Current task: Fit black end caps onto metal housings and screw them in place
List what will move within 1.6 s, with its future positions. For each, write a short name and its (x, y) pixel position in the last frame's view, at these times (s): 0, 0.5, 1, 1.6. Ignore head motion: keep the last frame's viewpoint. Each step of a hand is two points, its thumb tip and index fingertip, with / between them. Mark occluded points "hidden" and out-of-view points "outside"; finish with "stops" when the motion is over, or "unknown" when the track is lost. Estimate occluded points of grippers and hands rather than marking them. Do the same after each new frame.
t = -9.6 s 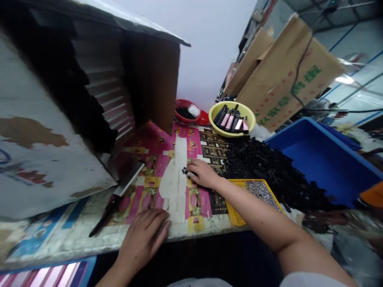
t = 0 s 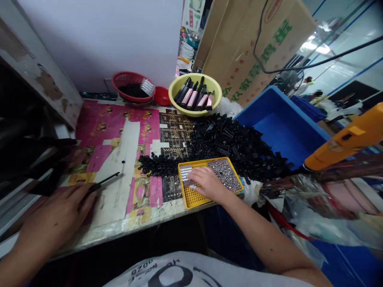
silver housing with black tip: hidden (71, 237) (145, 219) (82, 252)
small block of silver button cells: (187, 175) (139, 199) (136, 197) (136, 197)
right hand: (194, 187)/(186, 179) (149, 210)/(141, 204) (247, 184)/(245, 177) (148, 190)/(139, 184)

